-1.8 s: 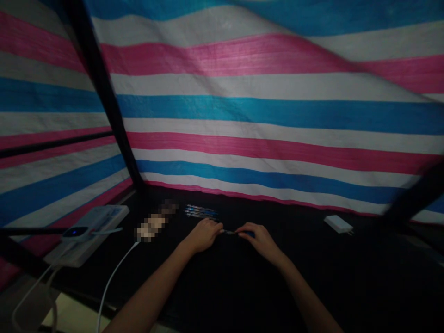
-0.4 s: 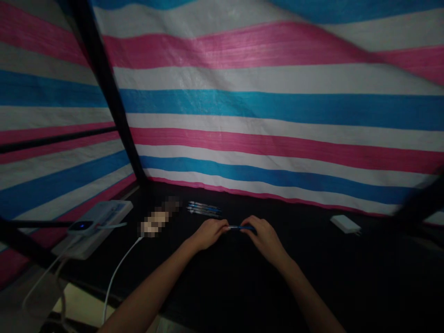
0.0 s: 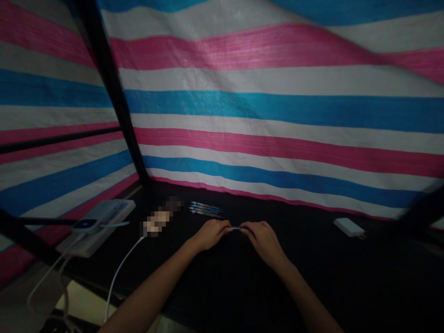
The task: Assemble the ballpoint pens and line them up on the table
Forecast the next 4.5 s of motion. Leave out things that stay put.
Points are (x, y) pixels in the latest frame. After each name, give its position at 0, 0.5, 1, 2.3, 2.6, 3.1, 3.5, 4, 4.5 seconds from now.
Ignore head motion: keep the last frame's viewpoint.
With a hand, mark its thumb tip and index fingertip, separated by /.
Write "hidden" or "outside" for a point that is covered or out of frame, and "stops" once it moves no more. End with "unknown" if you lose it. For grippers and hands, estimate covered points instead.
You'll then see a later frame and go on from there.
blue ballpoint pen: (238, 228) (239, 226) (239, 227) (262, 233) (264, 234) (265, 237) (262, 237) (225, 229) (204, 216)
left hand: (231, 229)/(230, 232) (232, 228)/(231, 231) (231, 227)/(232, 231) (227, 222)/(226, 212) (227, 222)/(225, 218) (227, 223)/(223, 221) (229, 226)/(225, 226) (221, 229)/(220, 225) (196, 215)/(194, 209)
right hand: (243, 230)/(239, 227) (243, 229)/(240, 224) (246, 225)/(243, 227) (240, 231)/(248, 239) (241, 231)/(248, 239) (240, 233)/(246, 241) (238, 235)/(242, 237) (242, 239)/(231, 220) (243, 238)/(229, 225)

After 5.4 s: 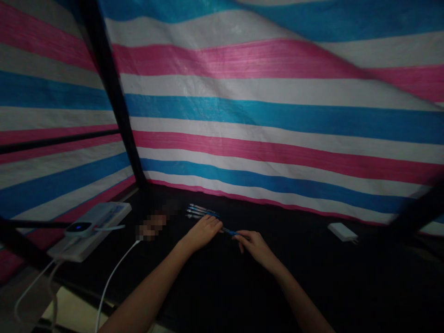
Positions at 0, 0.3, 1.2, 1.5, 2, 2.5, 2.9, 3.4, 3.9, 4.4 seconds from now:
right hand: (237, 233)/(234, 244) (237, 235)/(233, 233) (236, 238)/(233, 238) (235, 236)/(231, 232) (234, 239)/(230, 229) (236, 235)/(230, 229) (234, 240)/(230, 227) (242, 233)/(234, 229) stops

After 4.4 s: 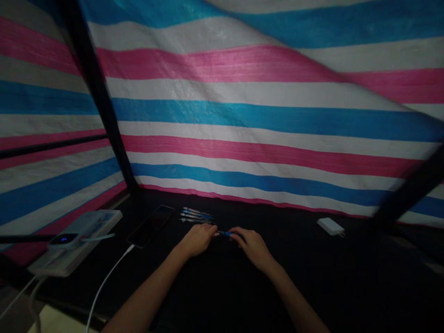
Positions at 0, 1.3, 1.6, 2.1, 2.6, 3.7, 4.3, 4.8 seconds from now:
blue ballpoint pen: (223, 233) (224, 234) (226, 237) (243, 227) (251, 229) (271, 236) (275, 227) (276, 229)
black ballpoint pen: (196, 221) (196, 221) (196, 221) (196, 221) (196, 221) (196, 221) (201, 223) (222, 237)
left hand: (217, 234)/(214, 236) (219, 236)/(217, 237) (219, 237)/(217, 237) (215, 226)/(214, 213) (199, 221)/(201, 216) (205, 223)/(203, 221) (202, 224)/(201, 220) (218, 236)/(216, 234)
right hand: (231, 237)/(228, 233) (232, 238)/(230, 234) (234, 236)/(231, 242) (243, 232)/(236, 223) (242, 225)/(241, 230) (247, 229)/(250, 236) (259, 226)/(255, 220) (229, 235)/(228, 248)

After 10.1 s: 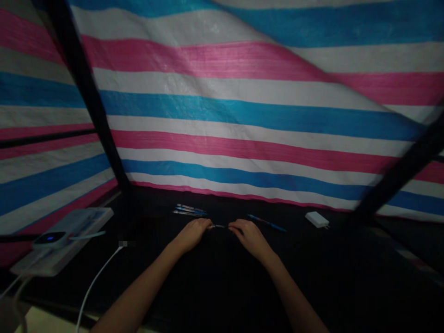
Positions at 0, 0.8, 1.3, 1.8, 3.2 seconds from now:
left hand: (210, 228)/(213, 230) (211, 232)/(215, 233) (216, 230)/(217, 236) (216, 230)/(219, 231) (218, 234)/(219, 224)
right hand: (231, 228)/(226, 228) (225, 235)/(219, 230) (227, 233)/(218, 232) (226, 233)/(223, 228) (227, 227)/(224, 229)

